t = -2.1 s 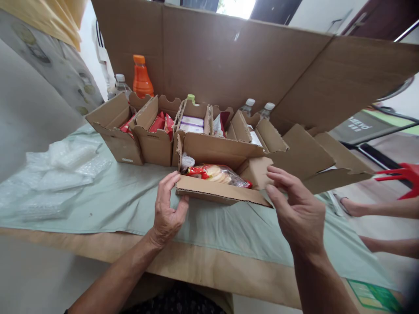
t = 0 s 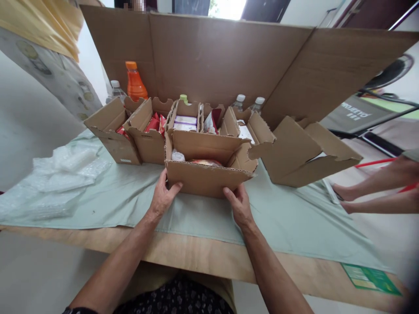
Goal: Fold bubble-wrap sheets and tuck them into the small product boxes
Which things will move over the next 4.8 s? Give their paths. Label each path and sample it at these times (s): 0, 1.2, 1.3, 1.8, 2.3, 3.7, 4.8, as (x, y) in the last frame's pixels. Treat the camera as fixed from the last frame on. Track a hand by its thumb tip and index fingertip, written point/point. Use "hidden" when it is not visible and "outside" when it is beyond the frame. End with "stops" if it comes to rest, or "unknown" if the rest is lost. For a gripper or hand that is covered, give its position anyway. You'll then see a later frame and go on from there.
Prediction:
cardboard box with red snack packet: (208, 167) (203, 173) (211, 175) (217, 161) (207, 173) (213, 183) (290, 199)
left hand: (181, 182)/(175, 167) (172, 192)/(168, 182) (178, 197)/(172, 181) (179, 194)/(170, 174) (171, 198)/(166, 183) (173, 210)/(171, 197) (247, 237)/(247, 211)
right hand: (224, 186)/(226, 176) (221, 200)/(225, 189) (229, 205)/(232, 193) (235, 194)/(242, 178) (225, 205)/(229, 190) (256, 166)/(257, 159) (311, 207)/(299, 193)

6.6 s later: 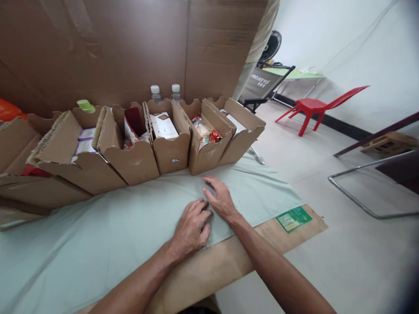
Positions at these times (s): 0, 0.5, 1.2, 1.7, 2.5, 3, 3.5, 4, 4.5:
cardboard box with white carton: (168, 137) (168, 137) (164, 136) (168, 153) (165, 210) (147, 195) (139, 185) (125, 191) (123, 189)
left hand: (204, 226)/(214, 217) (205, 243)/(214, 228) (157, 256)/(168, 236) (131, 234)/(139, 223) (123, 299)/(120, 260) (105, 278)/(90, 249) (103, 234)/(103, 214) (94, 234)/(91, 219) (91, 237)/(91, 221)
right hand: (205, 188)/(201, 180) (201, 192)/(197, 189) (173, 140)/(172, 131) (186, 162)/(184, 160) (182, 253)/(185, 249) (189, 218)/(189, 203) (174, 204)/(173, 196) (171, 211)/(172, 210) (173, 209)/(171, 209)

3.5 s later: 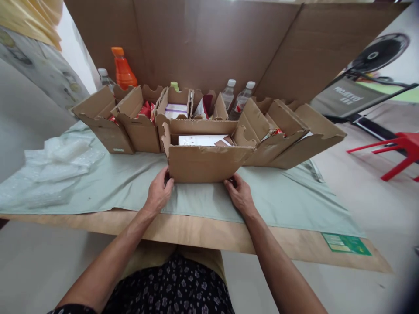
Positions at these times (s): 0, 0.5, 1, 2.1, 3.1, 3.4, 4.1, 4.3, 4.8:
cardboard box with white carton: (206, 154) (197, 154) stops
bubble-wrap sheet: (65, 147) (65, 147) (65, 147) (65, 147) (66, 146) (101, 173) (209, 200) (201, 231) (211, 236)
left hand: (171, 178)/(172, 166) (163, 177)/(163, 167) (160, 179)/(163, 168) (163, 178)/(162, 165) (74, 142)/(74, 144) (87, 176)/(96, 172) (155, 192)/(151, 177) (184, 224)/(195, 195) (157, 217)/(158, 219)
right hand: (224, 180)/(222, 175) (220, 184)/(219, 185) (221, 184)/(218, 184) (222, 182)/(222, 182) (222, 180)/(223, 181) (231, 182)/(229, 181) (214, 212)/(215, 204) (208, 240)/(204, 230) (253, 232)/(254, 233)

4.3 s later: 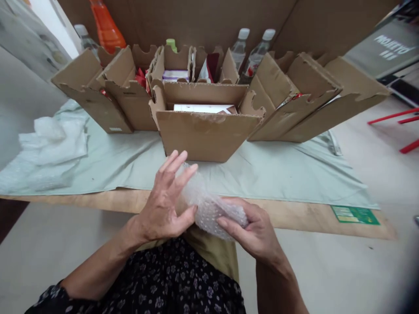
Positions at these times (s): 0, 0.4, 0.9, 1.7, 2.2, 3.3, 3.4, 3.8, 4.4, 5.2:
bubble-wrap sheet: (209, 208) (220, 212) (194, 185) (199, 182) (198, 189) (192, 195) (194, 192) (194, 196) (199, 198) (197, 194)
left hand: (191, 201)/(202, 171) (163, 195)/(164, 197) (153, 170)/(153, 160) (164, 182)/(169, 167) (158, 177)/(163, 174) (173, 193)/(173, 175) (169, 194)/(167, 174) (169, 211)/(170, 185) (144, 202)/(145, 199) (149, 188)/(147, 189)
right hand: (217, 216)/(212, 206) (266, 207)/(267, 208) (248, 187)/(257, 174) (238, 178)/(236, 181) (246, 187)/(243, 189) (202, 194)/(205, 178) (225, 195)/(229, 181) (244, 233)/(238, 213) (266, 215)/(261, 217) (243, 195)/(246, 198)

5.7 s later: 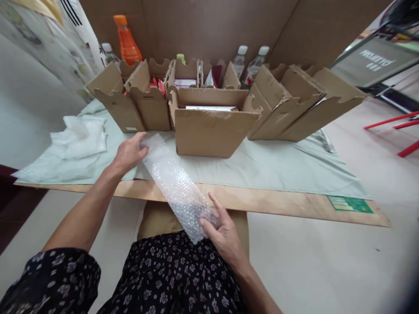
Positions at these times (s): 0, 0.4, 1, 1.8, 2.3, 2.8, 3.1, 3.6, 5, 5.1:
bubble-wrap sheet: (177, 186) (170, 185) (157, 167) (159, 174) (161, 180) (160, 177) (161, 180) (161, 179) (230, 49) (221, 60)
left hand: (145, 147)/(146, 134) (164, 185)/(169, 180) (154, 190)/(158, 183) (153, 194)/(155, 188) (155, 199)/(156, 193) (153, 191)/(153, 182) (152, 187)/(152, 181) (151, 197)/(149, 186) (184, 125)/(188, 122) (184, 127)/(188, 124)
right hand: (201, 217)/(206, 193) (186, 221)/(181, 218) (171, 184)/(178, 166) (177, 185)/(174, 181) (171, 194)/(166, 191) (170, 191)/(164, 186) (172, 192)/(169, 180) (173, 182)/(166, 178) (262, 64)/(278, 37) unknown

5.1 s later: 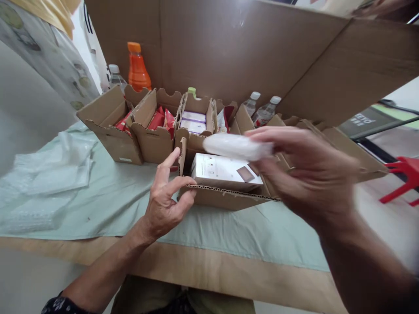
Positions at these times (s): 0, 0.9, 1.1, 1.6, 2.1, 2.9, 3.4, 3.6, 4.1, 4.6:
cardboard box with white carton: (226, 176) (223, 178) (225, 180) (224, 178) (231, 176) (220, 202) (249, 216) (234, 206) (269, 215) (270, 210)
bubble-wrap sheet: (273, 154) (191, 166) (191, 167) (192, 174) (236, 235) stops
left hand: (190, 188)/(196, 187) (189, 190)/(196, 188) (188, 191)/(196, 188) (193, 195)/(199, 190) (188, 184)/(177, 159) (178, 222)/(173, 203) (203, 230)/(198, 207) (194, 224)/(190, 204) (223, 210)/(227, 189) (230, 201)/(228, 179)

